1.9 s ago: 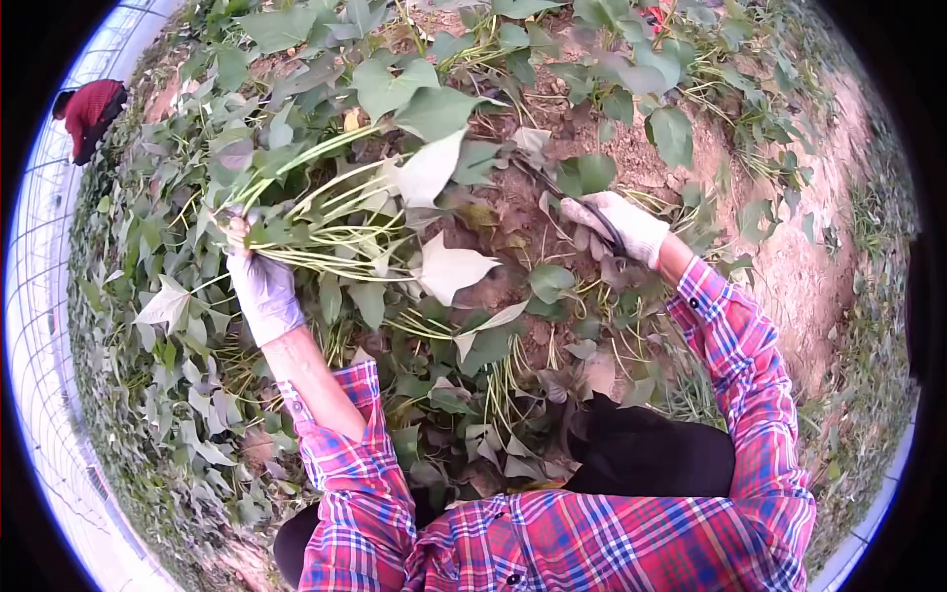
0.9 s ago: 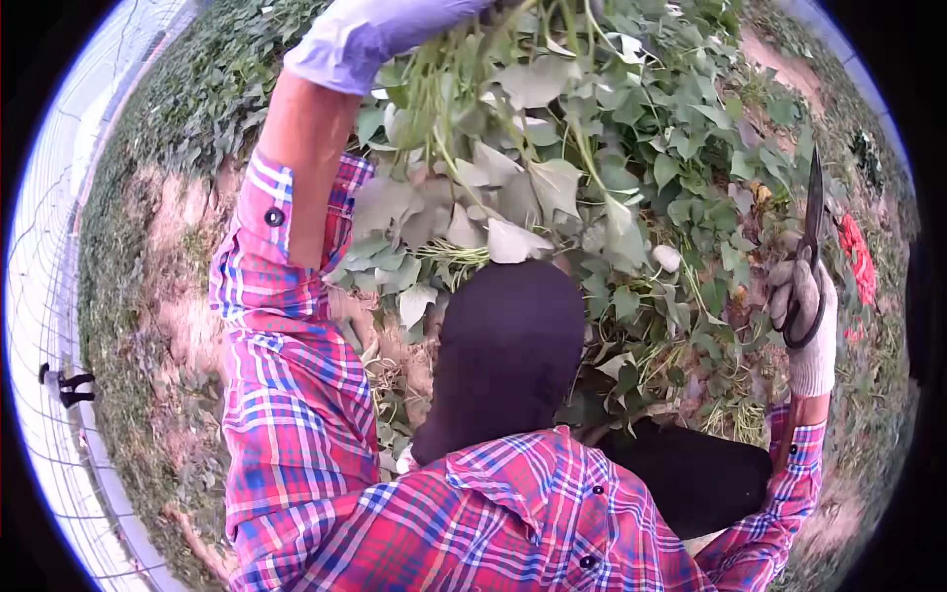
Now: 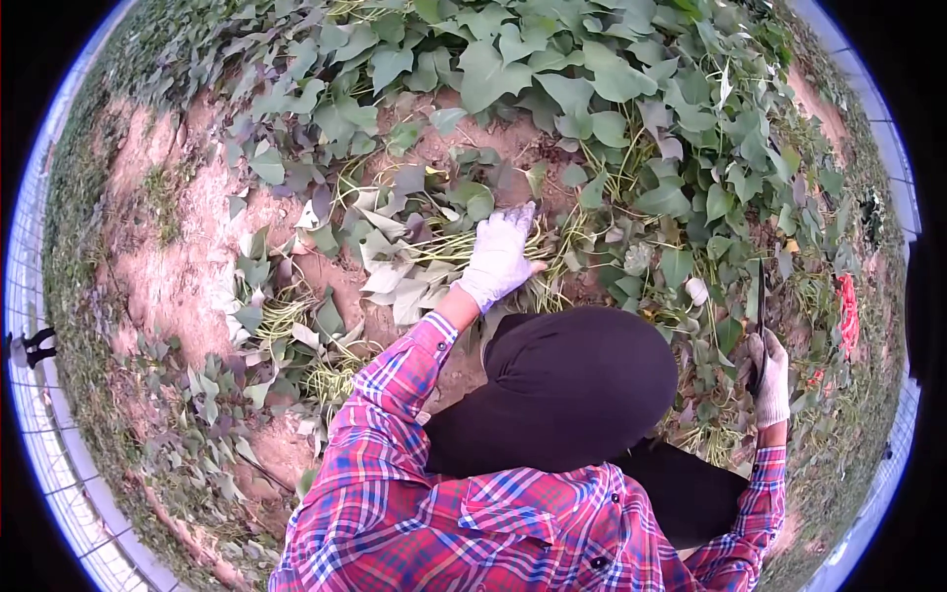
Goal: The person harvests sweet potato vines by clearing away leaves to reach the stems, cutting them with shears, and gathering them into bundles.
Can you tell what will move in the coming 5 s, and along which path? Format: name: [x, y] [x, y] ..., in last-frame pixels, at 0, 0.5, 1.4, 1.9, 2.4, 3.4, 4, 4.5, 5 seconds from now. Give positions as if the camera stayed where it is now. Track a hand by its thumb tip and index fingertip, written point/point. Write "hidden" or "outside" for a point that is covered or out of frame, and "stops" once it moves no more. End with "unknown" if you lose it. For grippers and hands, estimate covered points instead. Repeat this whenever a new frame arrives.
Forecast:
dark metal shears: [761, 329] [751, 319] [761, 344] [848, 340] [856, 391] [687, 518] [666, 508] [700, 531] [807, 402]
bunch of cut sweet potato vines: [436, 255] [450, 261] [455, 252] [746, 227] [814, 375] hidden hidden hidden hidden
left hand: [540, 262]/[529, 201] [519, 225]/[522, 202] [469, 205]/[456, 158] [780, 221]/[775, 120] [879, 295]/[869, 264] [848, 385]/[841, 336] [864, 358]/[859, 313] [758, 117]/[749, 108] [709, 123]/[709, 129]
right hand: [755, 334]/[749, 334] [743, 324]/[738, 326] [752, 353]/[747, 347] [828, 377]/[863, 276] [796, 430]/[872, 374] [670, 522]/[691, 524] [662, 502]/[669, 503] [697, 529]/[702, 529] [803, 400]/[809, 386]

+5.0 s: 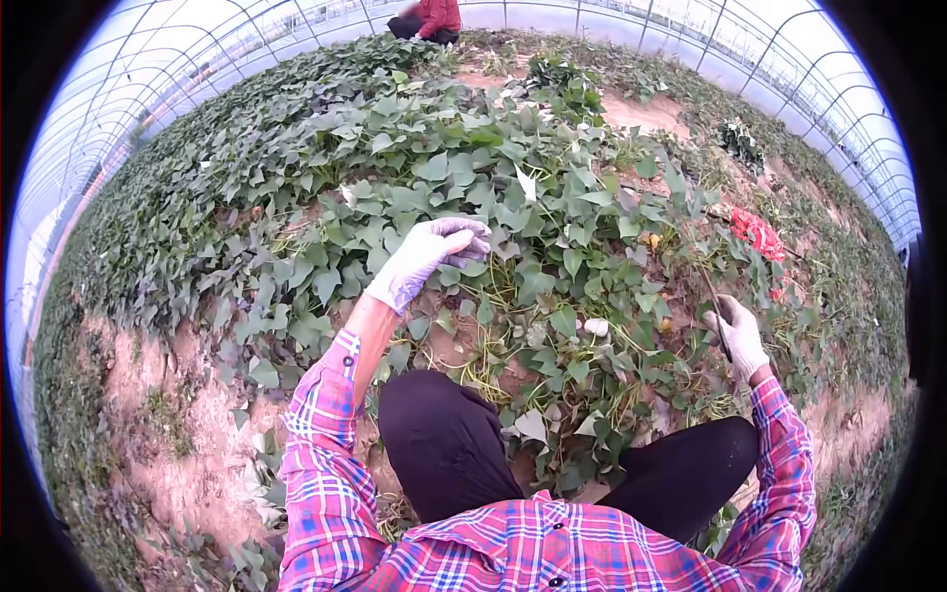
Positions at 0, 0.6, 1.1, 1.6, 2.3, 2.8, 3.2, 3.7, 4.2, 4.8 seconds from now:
dark metal shears: [718, 311] [597, 328] [580, 346] [584, 350] stops
left hand: [471, 232]/[483, 231] [569, 307]/[574, 290] [566, 360]/[562, 338] [553, 351]/[552, 343] stops
right hand: [709, 313]/[712, 302] [604, 347]/[605, 329] [581, 368]/[579, 344] [583, 362]/[582, 352] stops

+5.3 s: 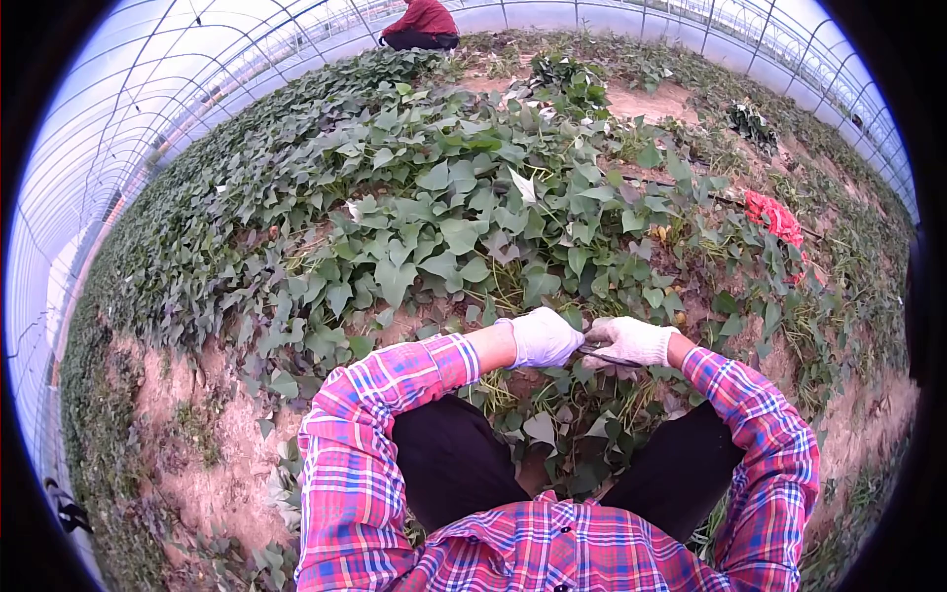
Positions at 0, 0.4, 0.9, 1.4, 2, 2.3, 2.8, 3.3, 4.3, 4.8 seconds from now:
dark metal shears: [589, 352] [578, 351] [562, 355] [548, 359] [550, 360] [544, 362] [554, 369] [554, 368] [593, 340] [587, 295]
left hand: [562, 353]/[560, 345] [549, 350]/[547, 343] [531, 356]/[530, 354] [521, 348]/[514, 346] [522, 353]/[515, 351] [518, 357]/[511, 355] [524, 366]/[521, 360] [528, 361]/[526, 358] [578, 339]/[576, 331] [490, 294]/[492, 282]
right hand: [587, 364]/[588, 352] [595, 343]/[586, 321] [490, 431]/[448, 392] [515, 522]/[490, 481] [545, 530]/[509, 500] [628, 474]/[604, 437] [690, 218]/[673, 202] [672, 212]/[653, 200] [599, 343]/[590, 339] [584, 297]/[580, 303]

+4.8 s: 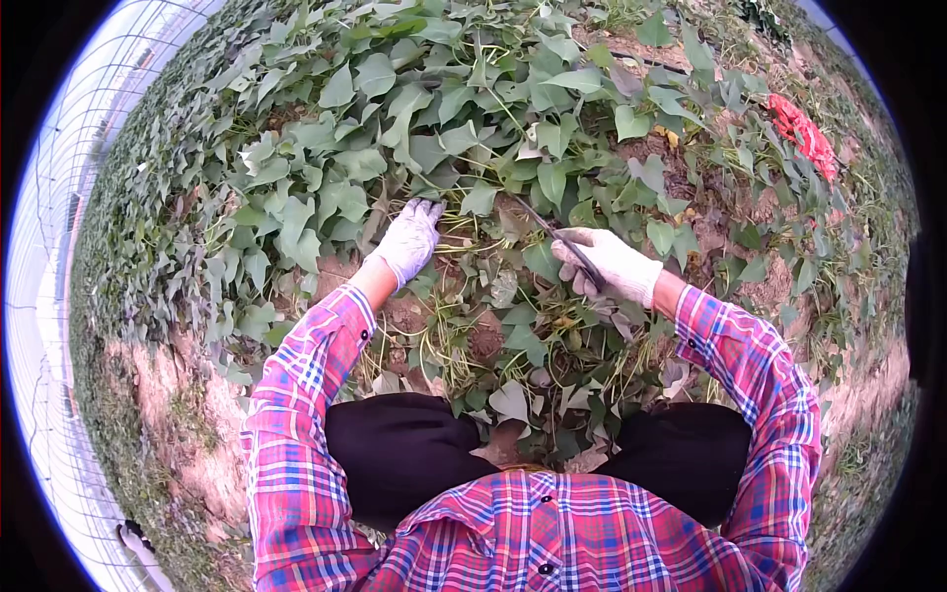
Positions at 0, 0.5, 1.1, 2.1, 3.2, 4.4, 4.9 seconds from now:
dark metal shears: [562, 240] [569, 229] [677, 210] [660, 191] [642, 223] [561, 290] [504, 255]
bunch of cut sweet potato vines: hidden hidden hidden hidden [482, 160] [342, 239] [343, 267]
left hand: [430, 232]/[433, 211] [448, 279]/[439, 275] [542, 204]/[550, 182] [586, 239]/[605, 228] [595, 204]/[593, 198] [429, 251]/[433, 242] [430, 291]/[435, 283]
right hand: [557, 248]/[553, 248] [564, 233]/[570, 254] [677, 190]/[668, 208] [658, 172]/[646, 192] [649, 199]/[630, 236] [554, 298]/[560, 289] [496, 262]/[516, 272]

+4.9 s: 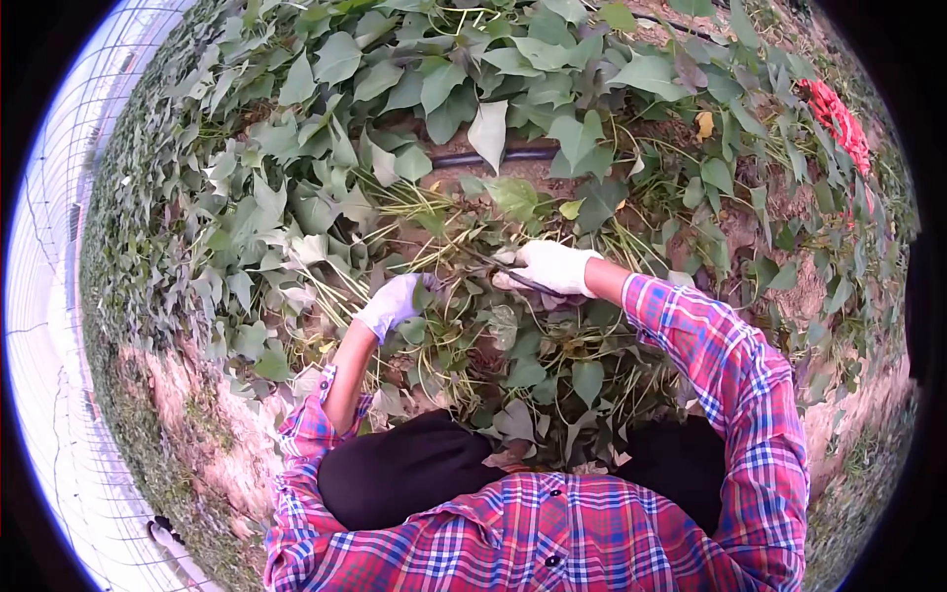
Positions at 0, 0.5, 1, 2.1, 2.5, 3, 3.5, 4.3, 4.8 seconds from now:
dark metal shears: [503, 269] [508, 278] [516, 251] [475, 256] [464, 252] [464, 253] [459, 245] [499, 275] [595, 309]
bunch of cut sweet potato vines: [329, 281] [307, 247] [302, 275] [310, 261] [318, 266] [320, 265] [316, 263] [291, 257] [191, 347]
left hand: [426, 299]/[431, 289] [409, 216]/[404, 200] [381, 267]/[378, 255] [407, 236]/[403, 224] [418, 245]/[405, 240] [418, 239]/[409, 223] [412, 237]/[400, 224] [346, 241]/[331, 234] [149, 392]/[141, 378]
right hand: [493, 282]/[518, 286] [515, 287]/[530, 279] [496, 264]/[514, 276] [470, 235]/[476, 275] [458, 237]/[471, 273] [457, 236]/[469, 276] [450, 233]/[463, 269] [478, 281]/[512, 306] [572, 320]/[580, 327]

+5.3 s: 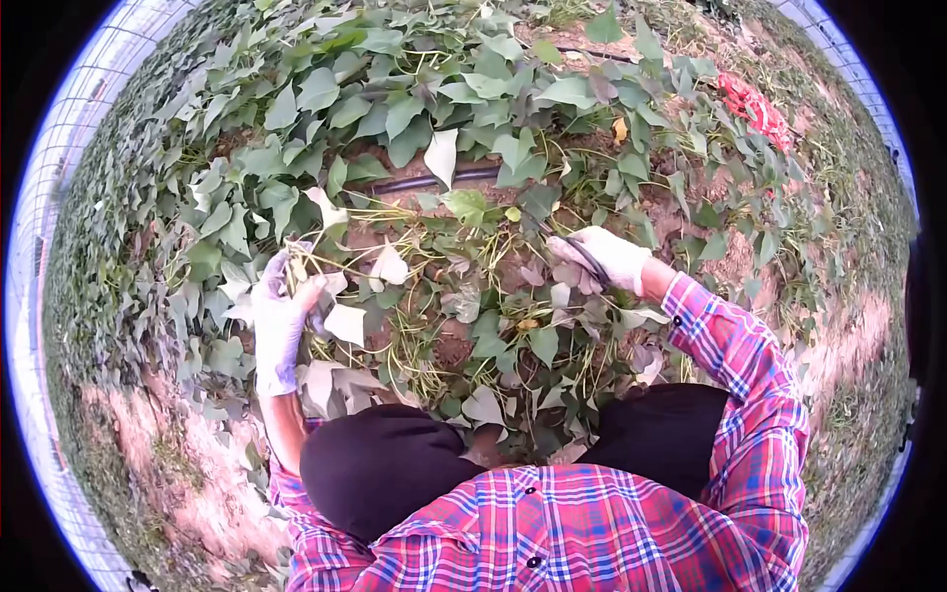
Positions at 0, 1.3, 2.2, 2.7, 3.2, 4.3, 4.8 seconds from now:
dark metal shears: [570, 243] [576, 351] [581, 321] [632, 235] [618, 272] [611, 241] [607, 238]
bunch of cut sweet potato vines: [314, 296] [349, 308] [367, 263] [429, 252] [430, 242] [415, 236] [413, 237]
left hand: [320, 274]/[302, 248] [440, 320]/[455, 306] [462, 236]/[456, 220] [536, 286]/[575, 278] [526, 249]/[528, 241] [540, 205]/[533, 213] [540, 206]/[532, 214]
right hand: [552, 242]/[558, 266] [584, 362]/[603, 357] [588, 330]/[604, 323] [628, 249]/[641, 266] [609, 277]/[622, 291] [621, 216]/[592, 257] [618, 215]/[587, 257]

